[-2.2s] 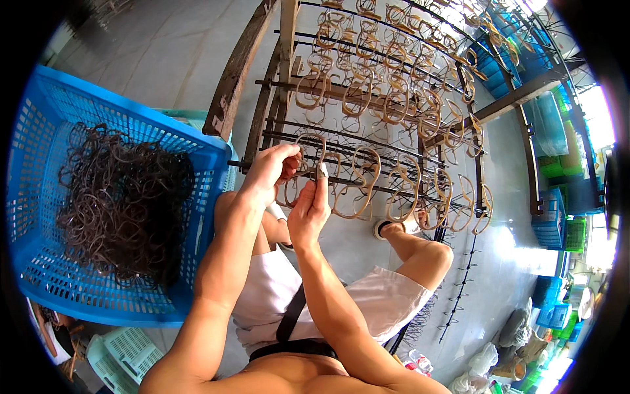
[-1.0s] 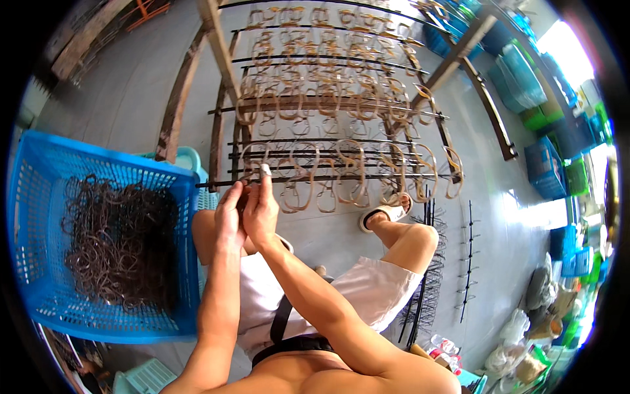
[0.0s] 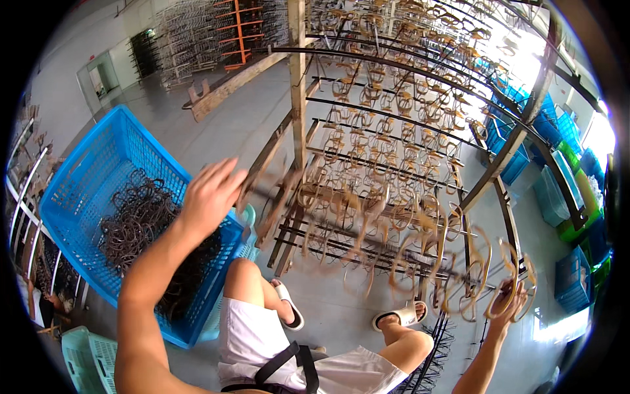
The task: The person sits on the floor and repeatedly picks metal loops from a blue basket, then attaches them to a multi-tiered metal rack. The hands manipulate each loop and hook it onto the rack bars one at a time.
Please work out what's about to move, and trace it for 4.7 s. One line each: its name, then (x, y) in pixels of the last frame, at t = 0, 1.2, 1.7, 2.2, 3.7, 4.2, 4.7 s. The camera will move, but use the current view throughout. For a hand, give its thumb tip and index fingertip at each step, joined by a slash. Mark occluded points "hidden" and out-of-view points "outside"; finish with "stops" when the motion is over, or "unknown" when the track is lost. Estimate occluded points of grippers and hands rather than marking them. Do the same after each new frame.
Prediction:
black hook rod with eyeglass frames: (384, 246) (394, 153) stops
black hook rod: (423, 72) (423, 72) (475, 177) (360, 279) stops
brown eyeglass frame: hidden hidden hidden hidden hidden (156, 241) (199, 244)
brown eyeglass frame: hidden hidden hidden hidden hidden (157, 241) (199, 257)
left hand: (237, 190)/(243, 175) (264, 105)/(263, 102) (310, 48)/(328, 49) (259, 250)/(268, 252) (147, 270)/(145, 252) (159, 260)/(154, 252) (200, 254)/(200, 255)
right hand: (507, 283)/(508, 282) (525, 156)/(521, 146) (558, 293)/(557, 295) (461, 280)/(455, 281) (286, 313)/(286, 309) (264, 306)/(263, 303) (209, 269)/(228, 243)

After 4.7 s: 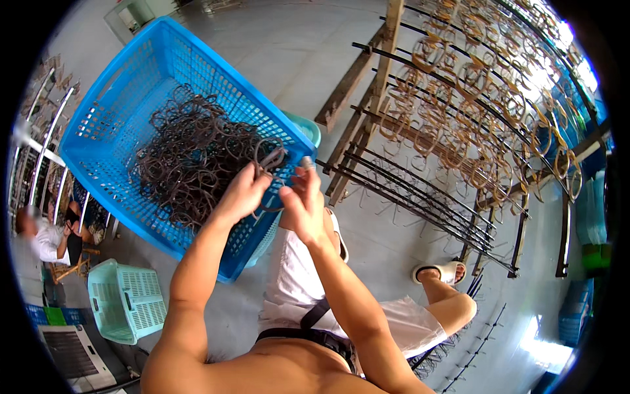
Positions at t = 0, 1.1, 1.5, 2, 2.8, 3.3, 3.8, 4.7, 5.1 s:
brown eyeglass frame: (271, 163) (521, 266) (509, 254) (509, 256) (506, 254) (514, 261) stops
brown eyeglass frame: (266, 177) (438, 287) (417, 277) (414, 274) (423, 274) (451, 298) (456, 272) (498, 249) (498, 248)
left hand: (268, 174)/(267, 175) (428, 295)/(435, 266) (409, 289)/(414, 268) (403, 288)/(409, 275) (419, 278)/(423, 270) (430, 297)/(435, 278) (436, 275)/(435, 269) (252, 187)/(251, 176) (261, 188)/(257, 184)
right hand: (281, 193)/(305, 164) (520, 286)/(523, 279) (515, 269)/(516, 261) (514, 270)/(515, 262) (511, 269)/(512, 262) (449, 295)/(453, 280) (461, 283)/(462, 268) (501, 263)/(502, 258) (501, 263)/(502, 256)

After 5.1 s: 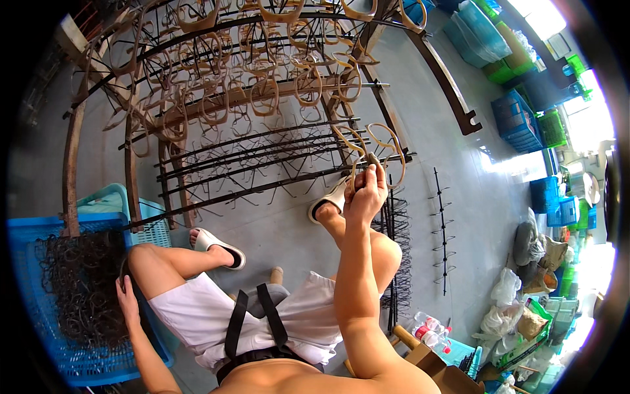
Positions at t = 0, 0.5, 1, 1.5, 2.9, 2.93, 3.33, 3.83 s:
brown eyeglass frame: (354, 156) (351, 157) (347, 157) (338, 160) (344, 160) stops
brown eyeglass frame: hidden (113, 278) (150, 280) (226, 243) (253, 235) (253, 236) (270, 228) (322, 166)
brown eyeglass frame: hidden (115, 291) (121, 301) (189, 288) (209, 274) (209, 275) (226, 270) (248, 257)
left hand: (124, 277)/(122, 272) (95, 279)/(105, 282) (119, 303)/(133, 302) (196, 283)/(206, 278) (220, 270)/(233, 258) (220, 270)/(233, 258) (236, 266)/(248, 253) (240, 275)/(247, 250)
right hand: (373, 167)/(368, 158) (370, 171)/(366, 163) (362, 173)/(360, 161) (350, 173)/(350, 161) (357, 169)/(357, 157) (357, 170)/(357, 157) (341, 206)/(357, 187) (332, 180)/(331, 170)

